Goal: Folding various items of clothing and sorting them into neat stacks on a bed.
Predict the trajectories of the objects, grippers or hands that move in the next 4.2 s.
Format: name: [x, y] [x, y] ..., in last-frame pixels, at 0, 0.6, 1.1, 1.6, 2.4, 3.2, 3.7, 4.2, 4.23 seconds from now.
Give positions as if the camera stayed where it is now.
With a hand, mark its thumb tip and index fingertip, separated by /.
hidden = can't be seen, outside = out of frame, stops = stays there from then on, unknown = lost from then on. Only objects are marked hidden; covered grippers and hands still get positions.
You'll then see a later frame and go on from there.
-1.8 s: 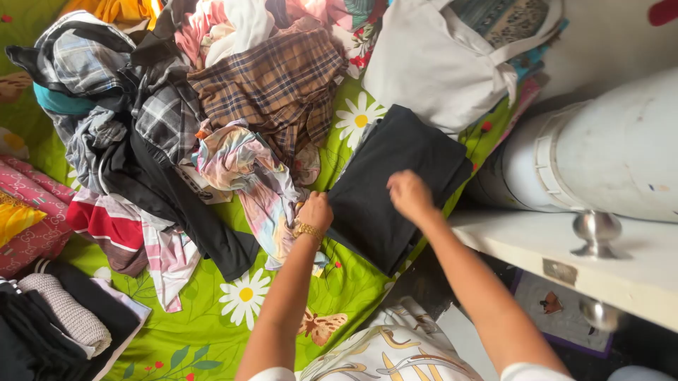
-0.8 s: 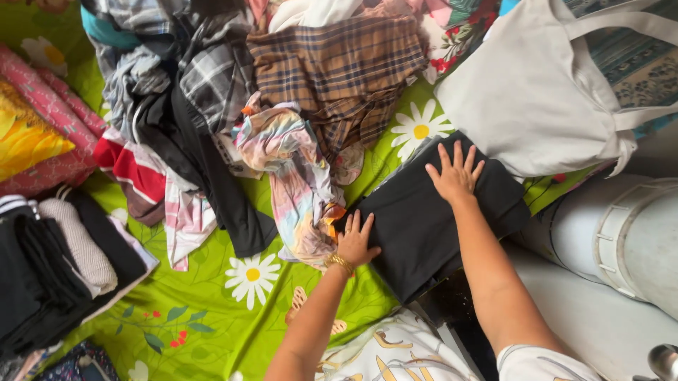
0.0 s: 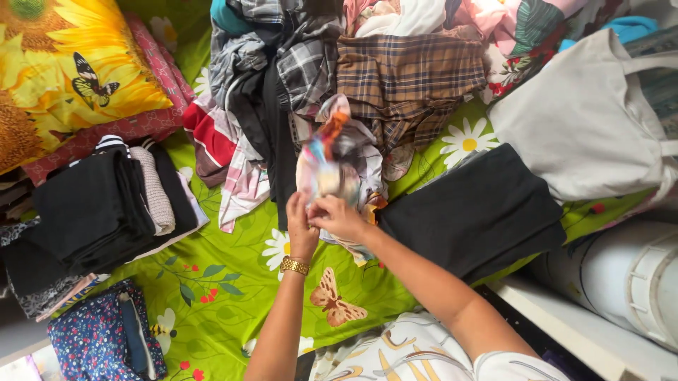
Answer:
colorful tie-dye shirt: [337, 169] [254, 232] [284, 271] [296, 300] [279, 297] [292, 281] [287, 254] [279, 314] [282, 310]
left hand: [312, 217]/[306, 197] [112, 296]/[97, 288] [199, 254]/[184, 230] [246, 228]/[252, 228] [253, 267]/[257, 261] [258, 235]/[266, 228] [238, 222]/[246, 219] [270, 282]/[272, 268] [270, 280]/[271, 265]
right hand: [312, 223]/[314, 217] [323, 226]/[338, 214] [288, 264]/[277, 252] [307, 310]/[304, 299] [282, 268]/[271, 259] [270, 256]/[259, 251] [305, 262]/[318, 250] [266, 285]/[264, 257] [267, 281]/[267, 258]

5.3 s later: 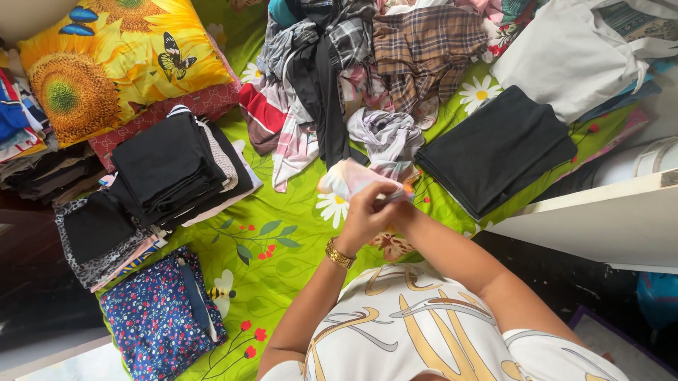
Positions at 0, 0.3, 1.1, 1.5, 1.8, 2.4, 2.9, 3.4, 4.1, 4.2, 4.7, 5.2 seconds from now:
colorful tie-dye shirt: [360, 182] [359, 184] [368, 167] [355, 178] [362, 203] [367, 169] [344, 211] [352, 196] [347, 199] [357, 204] [378, 146] [363, 173]
left hand: [391, 196]/[393, 187] [377, 198]/[380, 194] [310, 196]/[317, 193] [321, 180]/[325, 155] [350, 197]/[347, 167] [322, 174]/[331, 171] [331, 175]/[340, 175] [326, 176]/[337, 176] [323, 170]/[317, 160] [329, 173]/[317, 172] [316, 199]/[319, 201] [331, 184]/[332, 174]
right hand: [351, 187]/[345, 188] [350, 166]/[338, 169] [418, 87]/[412, 98] [365, 161]/[361, 148] [352, 198]/[355, 186] [397, 98]/[392, 107] [340, 191]/[328, 167] [370, 143]/[364, 152] [358, 163]/[349, 173] [361, 151]/[353, 160] [414, 96]/[389, 94] [386, 123]/[359, 134]

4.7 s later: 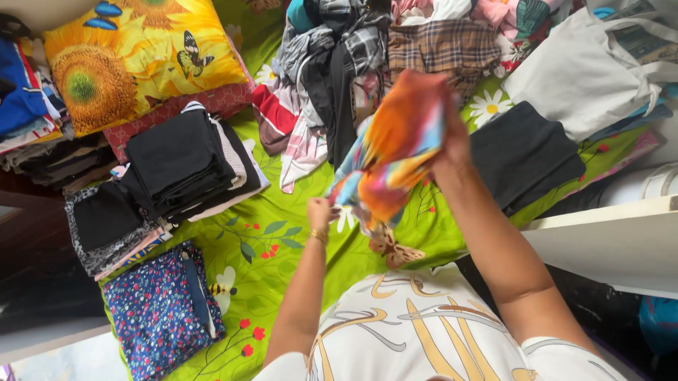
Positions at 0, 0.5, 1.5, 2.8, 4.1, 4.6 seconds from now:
colorful tie-dye shirt: [392, 148] [376, 173] [342, 186] [361, 157] [356, 195] [360, 200]
left hand: [324, 196]/[326, 198] [341, 182]/[343, 172] [288, 171]/[284, 162] [326, 182]/[326, 171] [331, 177]/[334, 171] [331, 148]/[332, 143]
right hand: [436, 100]/[412, 97] [405, 125]/[376, 134] [396, 138]/[392, 138] [385, 106]/[378, 109] [377, 128]/[364, 132] [376, 142]/[378, 132]

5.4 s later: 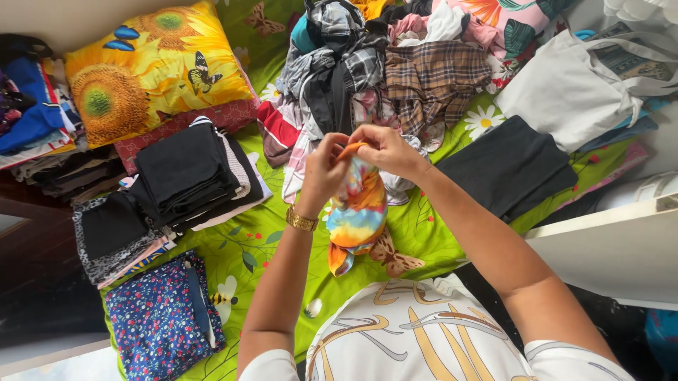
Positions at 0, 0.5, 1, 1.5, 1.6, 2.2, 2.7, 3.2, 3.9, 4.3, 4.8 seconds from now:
colorful tie-dye shirt: [357, 206] [345, 170] [309, 187] [313, 154] [323, 136] [298, 170] [282, 128] [290, 135] [281, 128] [290, 143] [287, 137]
left hand: [349, 158]/[347, 141] [261, 122]/[265, 110] [95, 202]/[100, 191] [126, 184]/[119, 175] [123, 183]/[132, 174] [96, 216]/[65, 207] [11, 196]/[2, 173] [50, 183]/[59, 169] [14, 151]/[11, 140] [49, 175]/[58, 163] [87, 174]/[65, 146]
right hand: [357, 150]/[351, 148] [405, 131]/[402, 127] [424, 130]/[424, 124] [420, 34]/[401, 37] [434, 2]/[415, 5] [423, 66]/[415, 78] outside outside outside outside [431, 6]/outside

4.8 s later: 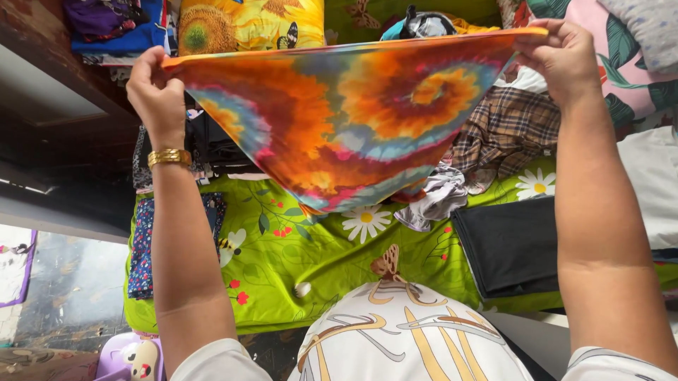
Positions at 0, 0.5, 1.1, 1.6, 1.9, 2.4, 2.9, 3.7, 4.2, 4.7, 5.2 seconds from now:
colorful tie-dye shirt: [339, 116] [342, 119] [352, 209] [348, 202] [299, 179] [325, 161] [329, 121] [355, 194] [354, 200] stops
left hand: [170, 80]/[164, 50] [174, 94]/[175, 91] [293, 157]/[289, 151] [344, 164]/[346, 161] [206, 101]/[204, 103] [159, 127]/[157, 124] [159, 100]/[164, 92] [239, 189]/[246, 188] [254, 205]/[258, 205] [246, 202]/[247, 207] [254, 207]/[255, 212]
right hand: [529, 48]/[531, 26] [523, 52]/[519, 41] [366, 175]/[366, 169] [361, 204]/[355, 184] [406, 203]/[397, 196] [473, 132]/[470, 122] [508, 34]/[497, 28] [455, 171]/[451, 175] [449, 163]/[453, 151] [429, 192]/[434, 184] [449, 177]/[451, 177]

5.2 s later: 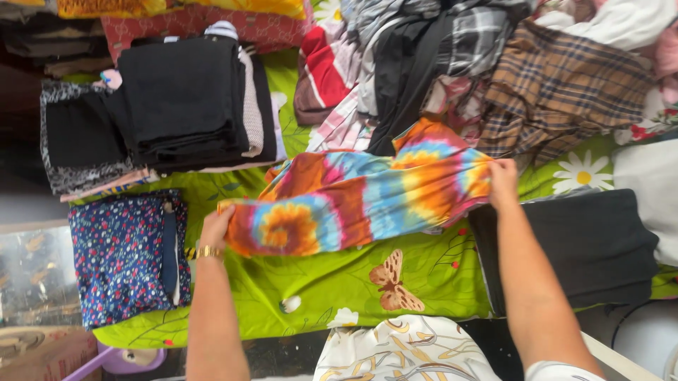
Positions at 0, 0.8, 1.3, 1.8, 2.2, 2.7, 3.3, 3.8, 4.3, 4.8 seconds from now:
colorful tie-dye shirt: [360, 196] [374, 184] [377, 187] [379, 247] [373, 235] [360, 143] [357, 168] [365, 205] [364, 198] [359, 198]
left hand: [233, 205]/[235, 208] [218, 202]/[214, 198] [88, 176]/[82, 163] [96, 237]/[72, 196] [134, 198]/[122, 179] [72, 134]/[58, 125] [186, 205]/[186, 197] [245, 263]/[238, 252] [250, 274]/[240, 263] [258, 221]/[258, 223]
right hand: [490, 161]/[492, 160] [519, 155]/[518, 155] outside outside [659, 68]/[652, 52] outside [539, 110]/[529, 104] [498, 216]/[495, 206] [509, 221]/[509, 198] [367, 217]/[363, 210]

